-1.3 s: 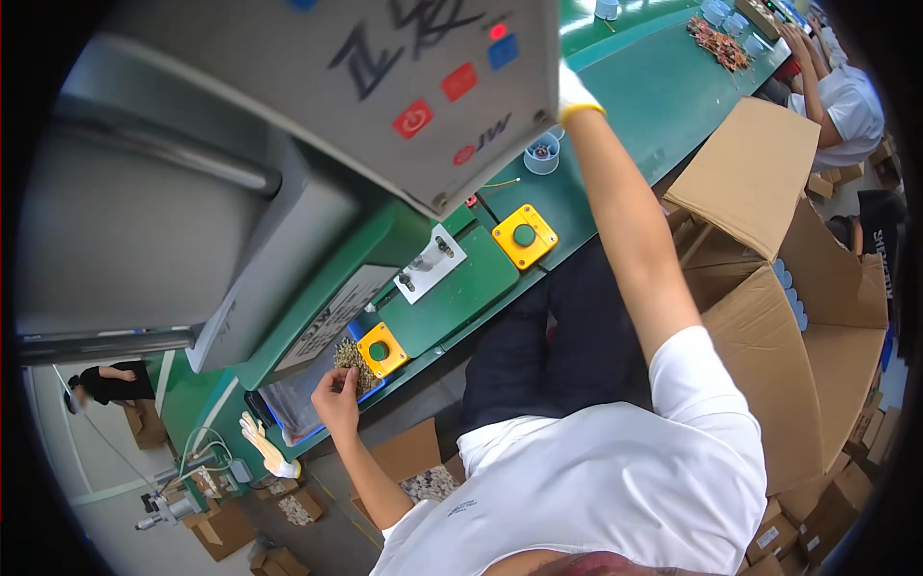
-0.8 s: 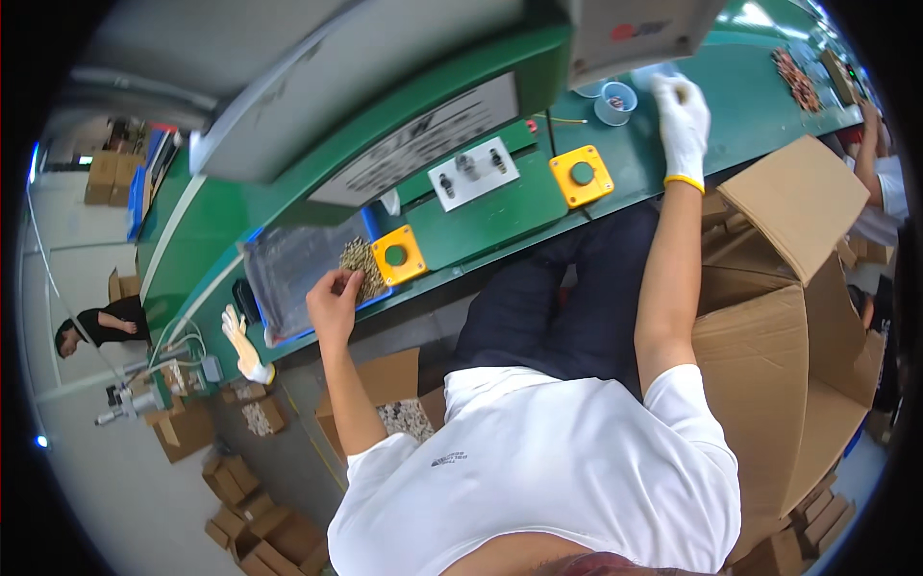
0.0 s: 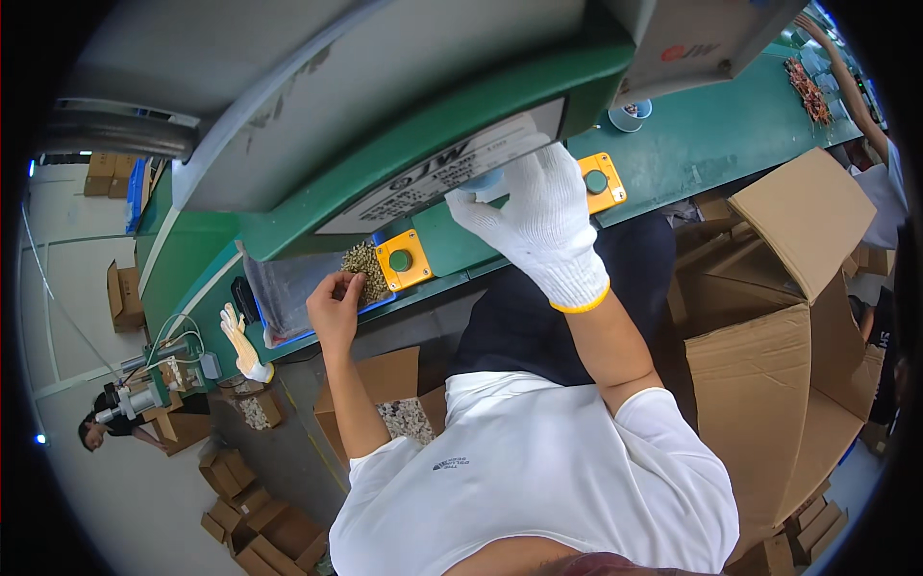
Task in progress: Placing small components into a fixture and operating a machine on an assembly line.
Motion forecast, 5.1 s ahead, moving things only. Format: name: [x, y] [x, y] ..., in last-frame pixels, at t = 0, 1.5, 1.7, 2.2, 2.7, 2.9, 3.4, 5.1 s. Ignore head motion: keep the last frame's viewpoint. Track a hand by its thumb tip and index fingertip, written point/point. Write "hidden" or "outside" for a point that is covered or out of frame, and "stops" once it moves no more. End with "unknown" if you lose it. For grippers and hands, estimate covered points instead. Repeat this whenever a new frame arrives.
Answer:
left hand: [357, 273]/[351, 278] [432, 224]/[427, 217] [428, 225]/[423, 217] [405, 151]/[401, 140] [422, 136]/[419, 125] [407, 154]/[405, 142] [421, 160]/[419, 147] [364, 254]/[360, 257]
right hand: [468, 187]/[475, 129] [634, 163]/[619, 147] [634, 163]/[619, 148] [636, 163]/[619, 148] [637, 163]/[618, 149] [636, 161]/[619, 147] [635, 164]/[618, 149] [620, 173]/[616, 162]

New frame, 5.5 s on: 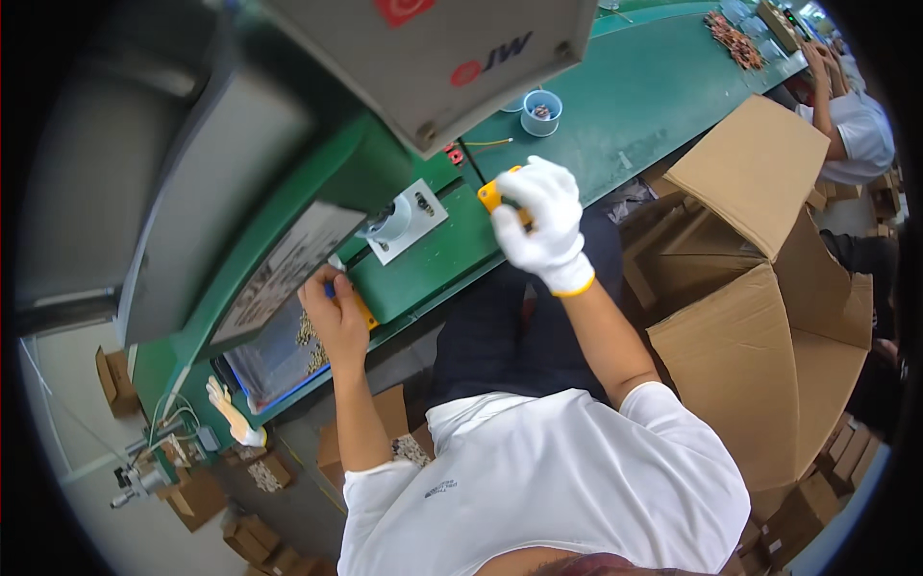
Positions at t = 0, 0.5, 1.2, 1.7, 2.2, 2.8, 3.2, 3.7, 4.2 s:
light blue plastic cup housing: [387, 219] [464, 173] hidden hidden hidden hidden hidden hidden hidden
light blue plastic cup housing: [541, 112] [541, 112] [545, 113] [411, 215] [380, 226] [382, 222] stops
left hand: [341, 274]/[338, 276] [346, 275]/[342, 275] [345, 274]/[342, 276] [346, 277]/[344, 276] [350, 271]/[348, 271] [375, 302]/[365, 294] [342, 308]/[345, 307] [345, 265]/[342, 268] [343, 262]/[338, 259]
right hand: [505, 205]/[508, 182] [438, 178]/[464, 122] [532, 107]/[551, 87] [400, 239]/[420, 179] [376, 237]/[367, 179] [524, 204]/[521, 187] [515, 207]/[516, 182] [523, 202]/[520, 173] [524, 192]/[519, 170]

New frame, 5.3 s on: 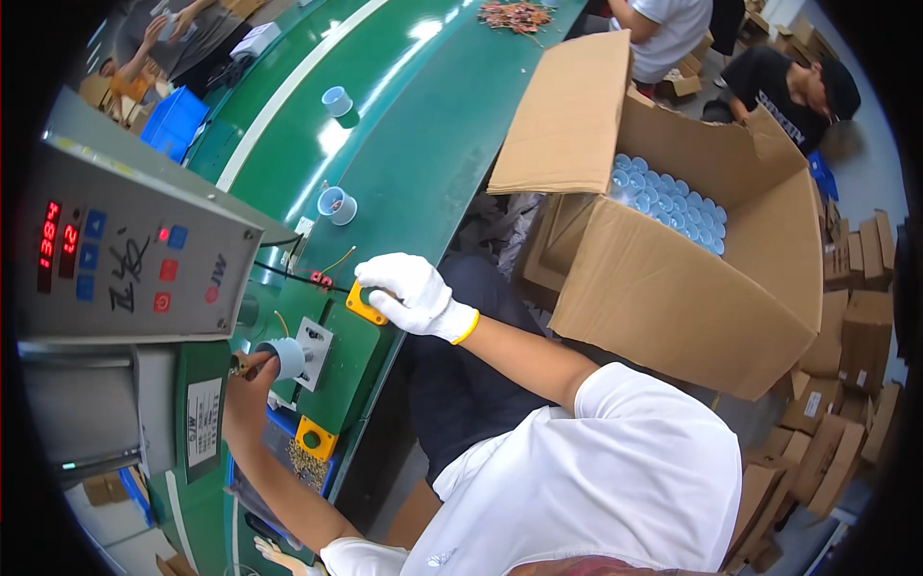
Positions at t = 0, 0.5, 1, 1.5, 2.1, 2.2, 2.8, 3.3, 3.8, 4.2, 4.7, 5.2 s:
light blue plastic cup housing: [283, 359] [283, 359] [283, 359] [283, 359] [275, 365] [266, 362] hidden hidden [299, 150] [325, 130] stops
light blue plastic cup housing: [337, 206] [337, 206] [337, 206] [337, 206] [337, 206] [337, 206] [337, 206] [337, 206] [337, 206] [337, 206] [314, 271] [293, 355]
left hand: [268, 364]/[265, 358] [303, 442]/[299, 439] [297, 454]/[290, 448] [300, 447]/[301, 449] stops
right hand: [380, 295]/[368, 281] [369, 307]/[368, 295] [377, 300]/[368, 280] [385, 282]/[374, 268] [296, 381]/[290, 352] [286, 367]/[282, 344] [312, 163]/[318, 151] [322, 157]/[330, 138] [302, 163]/[300, 135] [322, 182]/[324, 151] [342, 208]/[350, 197] [296, 379]/[267, 333]

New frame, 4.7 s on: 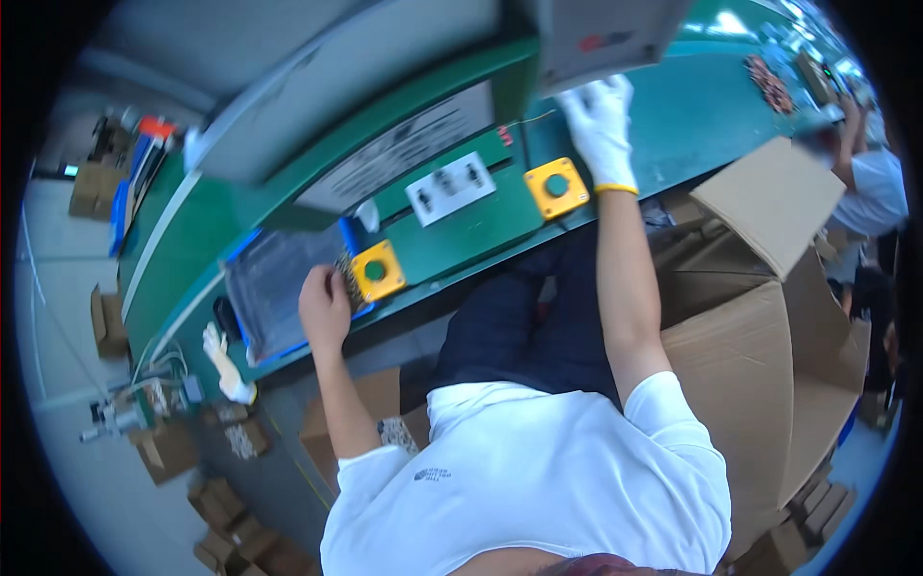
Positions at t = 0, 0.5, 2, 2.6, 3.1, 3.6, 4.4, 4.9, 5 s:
light blue plastic cup housing: [511, 126] [442, 179] [433, 178] stops
left hand: [333, 275]/[333, 276] [330, 279]/[329, 282] [361, 228]/[356, 224] [365, 233]/[357, 228] [400, 160]/[389, 160] [432, 168]/[418, 140] [391, 268]/[381, 261] [335, 268]/[329, 256] [343, 267]/[338, 253]
right hand: [561, 94]/[574, 92] [417, 204]/[431, 138] [565, 146]/[547, 142] [566, 150]/[551, 145] [573, 143]/[558, 134] [582, 149]/[567, 140] [561, 188]/[557, 179] [574, 163]/[571, 146] [568, 165]/[563, 149]

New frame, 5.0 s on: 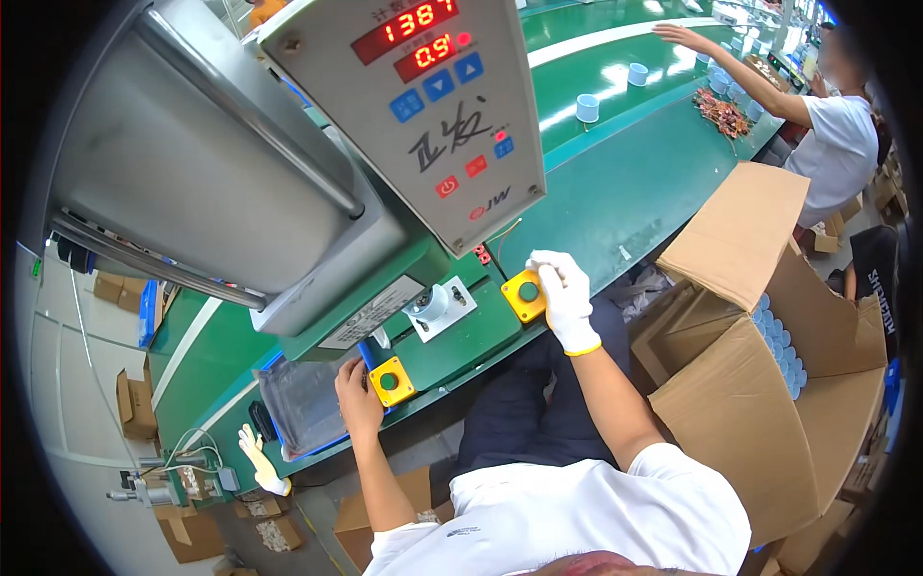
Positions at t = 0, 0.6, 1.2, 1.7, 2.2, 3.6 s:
light blue plastic cup housing: [431, 304] [431, 304] [431, 304] [552, 197] hidden hidden
left hand: [368, 374]/[363, 363] [368, 367]/[369, 361] [361, 363]/[362, 355] [369, 364]/[369, 358] [373, 371]/[369, 372] [427, 397]/[433, 390]
right hand: [547, 267]/[541, 254] [544, 260]/[541, 245] [463, 292]/[480, 237] [517, 195]/[546, 164] [572, 157]/[575, 133] [536, 386]/[541, 386]

